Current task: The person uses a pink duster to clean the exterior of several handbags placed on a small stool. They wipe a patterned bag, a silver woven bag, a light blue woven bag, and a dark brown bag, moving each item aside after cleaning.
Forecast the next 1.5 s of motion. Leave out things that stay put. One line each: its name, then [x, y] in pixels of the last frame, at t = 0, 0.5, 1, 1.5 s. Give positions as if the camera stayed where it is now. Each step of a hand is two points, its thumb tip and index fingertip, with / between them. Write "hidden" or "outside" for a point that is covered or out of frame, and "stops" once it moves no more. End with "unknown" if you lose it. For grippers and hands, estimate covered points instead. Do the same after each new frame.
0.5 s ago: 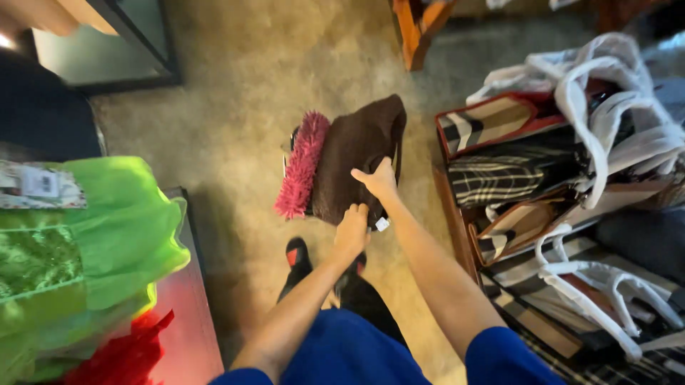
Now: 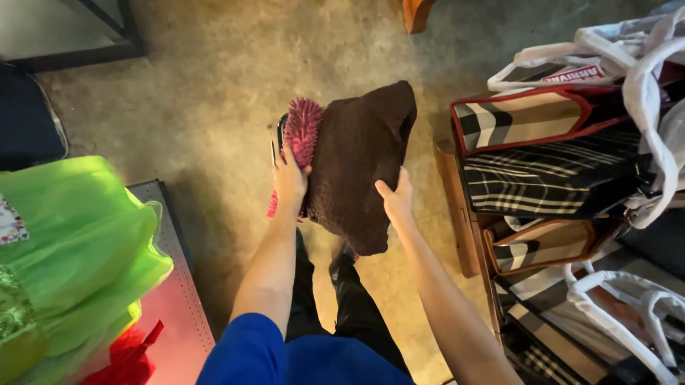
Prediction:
pink fluffy duster: [296, 155] [364, 180] [375, 161] [328, 200]
dark brown handbag: [359, 163] [364, 168] [362, 167] [373, 160]
left hand: [305, 171]/[284, 146] [362, 193]/[346, 158] [370, 165]/[361, 126] [339, 209]/[322, 174]

